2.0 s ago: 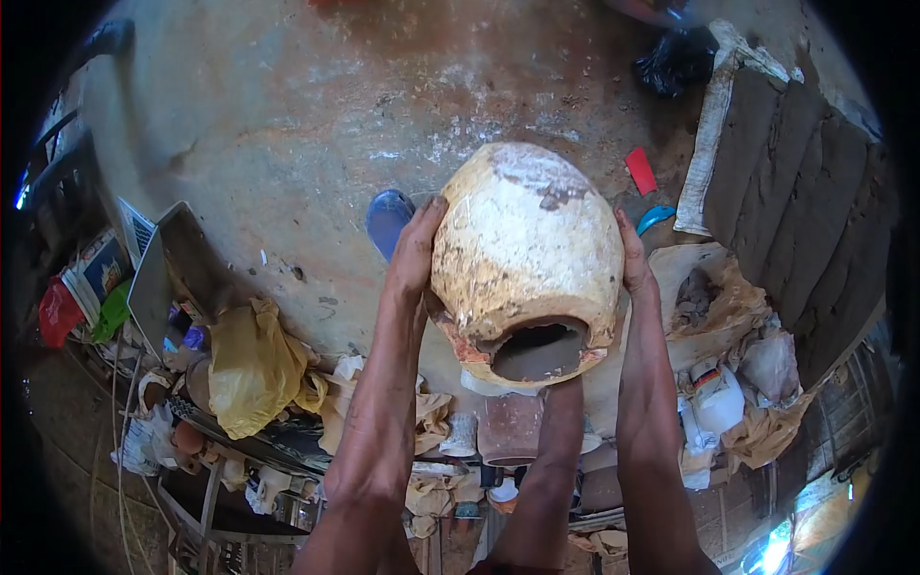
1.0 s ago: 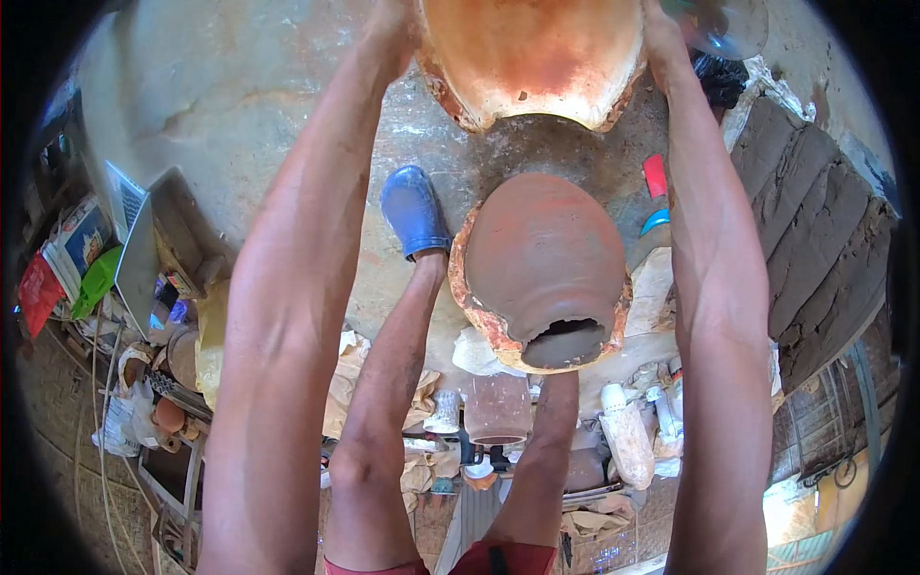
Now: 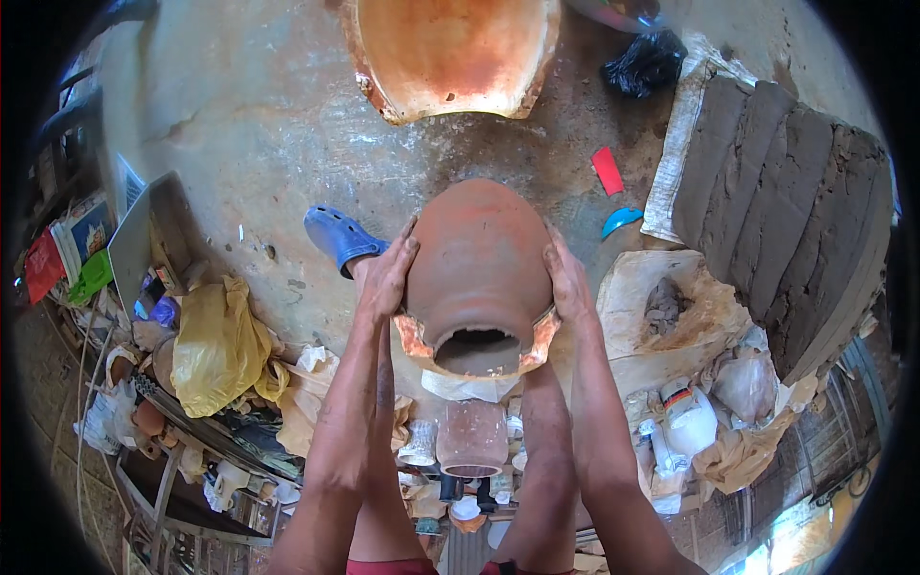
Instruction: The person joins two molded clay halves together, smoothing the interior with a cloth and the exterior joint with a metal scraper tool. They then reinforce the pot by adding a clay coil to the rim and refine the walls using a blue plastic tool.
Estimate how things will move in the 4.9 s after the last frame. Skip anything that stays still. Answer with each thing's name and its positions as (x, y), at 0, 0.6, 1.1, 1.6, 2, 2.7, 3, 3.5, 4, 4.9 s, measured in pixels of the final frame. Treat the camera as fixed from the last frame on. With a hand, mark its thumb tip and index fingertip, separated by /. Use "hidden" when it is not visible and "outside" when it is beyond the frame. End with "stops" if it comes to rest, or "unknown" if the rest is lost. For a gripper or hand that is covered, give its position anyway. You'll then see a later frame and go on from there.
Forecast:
plaster mold half with chipped edges: (474, 378) (419, 372) (227, 460) hidden hidden hidden hidden hidden hidden hidden
brown clay pot: (479, 270) (476, 305) (312, 399) hidden hidden hidden hidden hidden hidden hidden
left hand: (411, 239)/(411, 220) (380, 260)/(406, 258) (239, 347)/(290, 323) unknown
right hand: (547, 245)/(548, 220) (568, 279)/(547, 280) (553, 341)/(530, 317) unknown

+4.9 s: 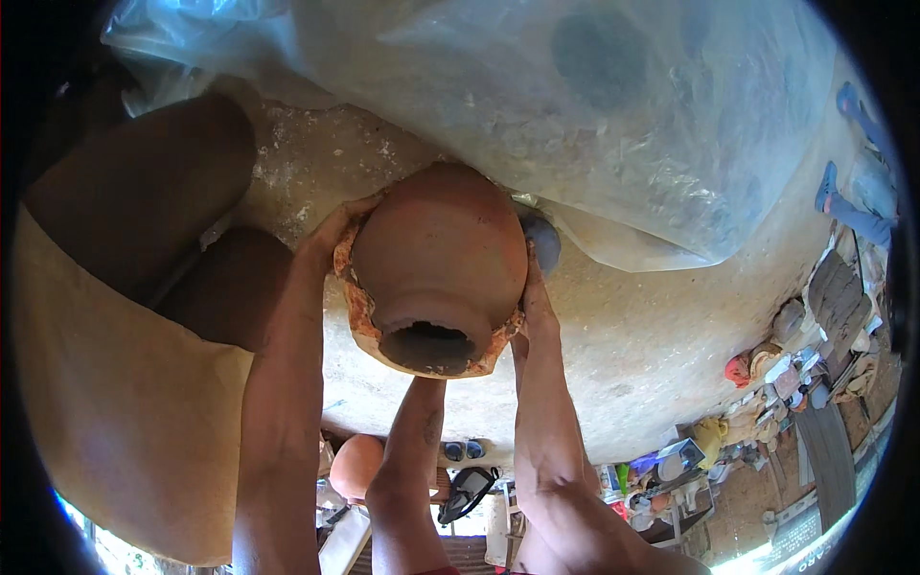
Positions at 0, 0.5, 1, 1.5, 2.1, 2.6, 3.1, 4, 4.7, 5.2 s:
plaster mold half with chipped edges: (374, 338) (379, 301) (374, 295) (380, 288) (377, 291) (389, 286) (407, 261) stops
brown clay pot: (440, 259) (451, 232) (452, 225) (459, 221) (448, 220) (446, 217) (459, 220) (459, 220) (459, 220) hidden
left hand: (383, 193)/(399, 200) (398, 157)/(403, 176) (390, 153)/(396, 174) (383, 138)/(399, 149) (376, 149)/(395, 157) (387, 131)/(404, 149) (323, 169)/(339, 160) (295, 486)/(295, 455) (673, 503)/(668, 473) (746, 444)/(739, 422)
right hand: (533, 240)/(505, 241) (540, 208)/(502, 215) (547, 205)/(505, 215) (562, 205)/(520, 208) (553, 195)/(513, 203) (561, 196)/(522, 200) (572, 207)/(538, 223) (518, 522)/(511, 517) (540, 522)/(531, 515) (592, 524)/(584, 522)

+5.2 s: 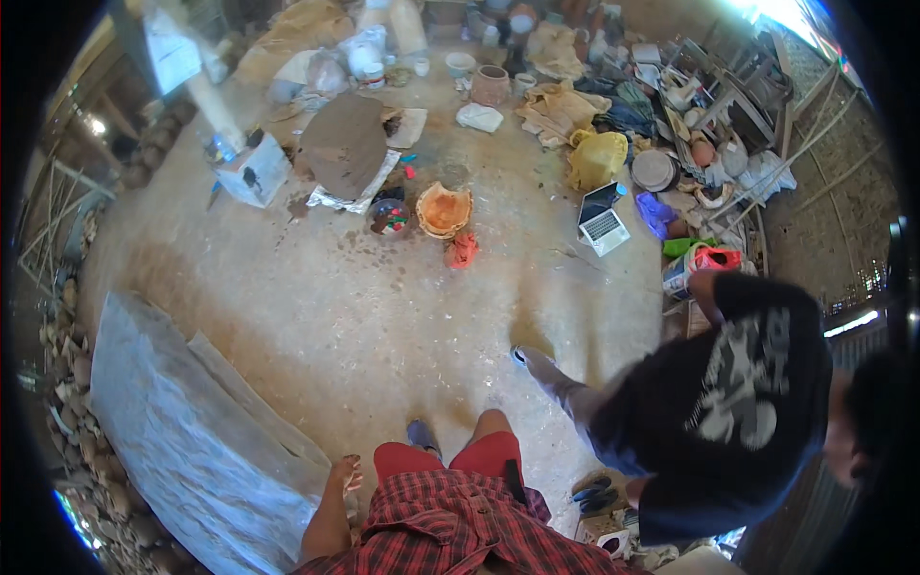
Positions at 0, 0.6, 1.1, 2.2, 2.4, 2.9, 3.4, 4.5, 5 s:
plaster mold half with orange-stained interior: (443, 210) (443, 210) (443, 210) (443, 210) (442, 218) (443, 216) (457, 195) (456, 193) (455, 201)
orange cloth pouch: (461, 250) (461, 250) (461, 250) (461, 250) (461, 250) (461, 250) (461, 250) (451, 188) (472, 174)
left hand: (357, 456)/(358, 456) (432, 267)/(427, 271) (446, 209)/(445, 216) (485, 180)/(493, 195) (472, 204)/(482, 222) (464, 205)/(464, 220) (474, 185)/(481, 201) (479, 193)/(479, 204) (485, 197)/(480, 205)
right hand: (546, 481)/(542, 489) (602, 340)/(606, 351) (576, 154)/(579, 160) (424, 158)/(420, 157) (430, 195)/(420, 198) (428, 198)/(415, 204) (459, 210)/(456, 215) (434, 184)/(435, 190) (462, 169)/(464, 179)

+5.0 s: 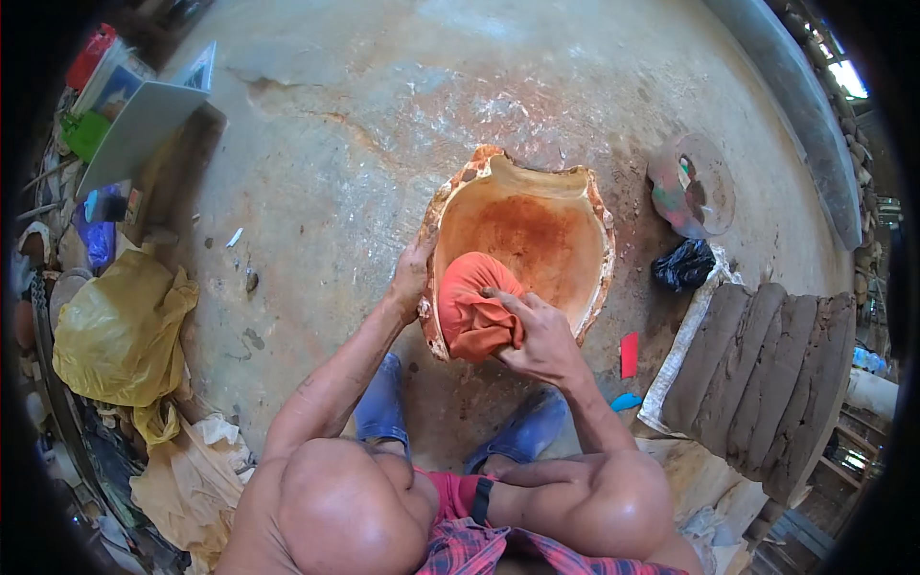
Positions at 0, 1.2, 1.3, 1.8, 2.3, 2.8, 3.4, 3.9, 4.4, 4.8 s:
plaster mold half with orange-stained interior: (523, 247) (614, 261) (615, 281) (580, 288) (567, 284) (555, 257) (552, 274) (524, 280) (499, 267) (505, 258)
orange cloth pouch: (479, 305) (580, 280) (581, 268) (599, 223) (548, 199) (474, 243) (507, 224) (522, 202) (554, 106) (559, 111)
left hand: (434, 231)/(448, 226) (537, 280)/(527, 205) (540, 282)/(531, 208) (494, 274)/(473, 199) (473, 271)/(465, 207) (431, 229)/(439, 214) (443, 223)/(452, 209) (469, 243)/(460, 217) (420, 270)/(413, 243) (385, 243)/(362, 219)
right hand: (508, 337)/(505, 295) (586, 303)/(598, 289) (590, 288)/(602, 278) (593, 238)/(617, 222) (566, 214)/(581, 195) (507, 261)/(517, 235) (523, 244)/(538, 223) (561, 206)/(573, 182) (540, 113)/(564, 95) (632, 354)/(648, 344)

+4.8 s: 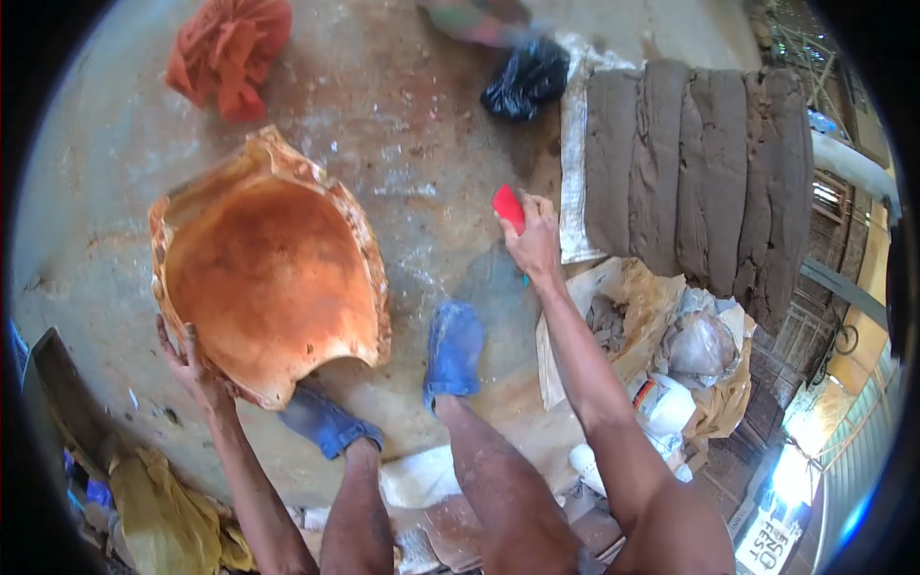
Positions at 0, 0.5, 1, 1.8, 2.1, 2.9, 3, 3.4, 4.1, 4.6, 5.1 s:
red plastic scraper: (507, 207) (531, 188) outside (819, 127) (791, 112) (788, 217) (771, 299) (804, 102) (806, 100) (797, 231) (776, 316)
left hand: (194, 332)/(171, 318) (328, 559)/(287, 546) (371, 529)/(349, 513) (809, 160)/(740, 89) (793, 91)/(741, 61) (700, 321)/(664, 309) (703, 340)/(679, 323) (724, 332)/(711, 310) (742, 326)/(722, 302) (744, 333)/(721, 302) (766, 313)/(730, 304)
right hand: (505, 213)/(519, 190) (529, 201)/(530, 202) (496, 9)/(496, 12) (815, 134)/(811, 140) (784, 129)/(780, 129) (786, 236)/(782, 217) (775, 313)/(773, 293) (796, 128)/(791, 114) (797, 125)/(791, 111) (795, 246)/(795, 232) (777, 318)/(776, 307)

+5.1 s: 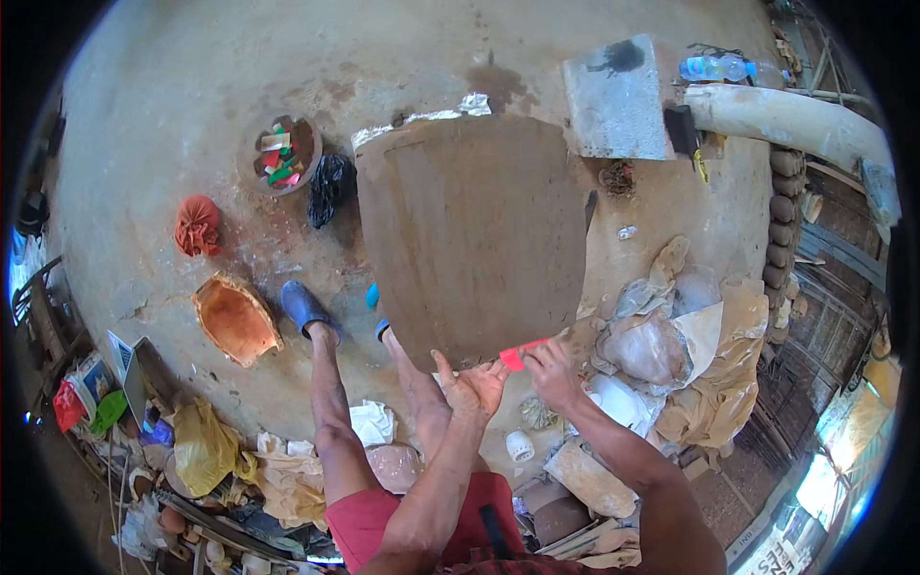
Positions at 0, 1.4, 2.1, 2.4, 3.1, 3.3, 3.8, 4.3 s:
red plastic scraper: (520, 355) (554, 321) (398, 369) (584, 326) (366, 176) (388, 313) (371, 354) hidden
left hand: (431, 354)/(476, 335) (423, 353)/(475, 343) (371, 349)/(419, 347) (387, 344)/(421, 337) (388, 347)/(431, 338) (373, 349)/(425, 337) (317, 362)/(340, 349) (251, 371)/(241, 356)
right hand: (533, 357)/(526, 346) (564, 331)/(556, 321) (416, 384)/(415, 375) (566, 332)/(571, 331) (398, 192)/(389, 186) (416, 324)/(400, 310) (389, 381)/(394, 371) (595, 281)/(594, 285)

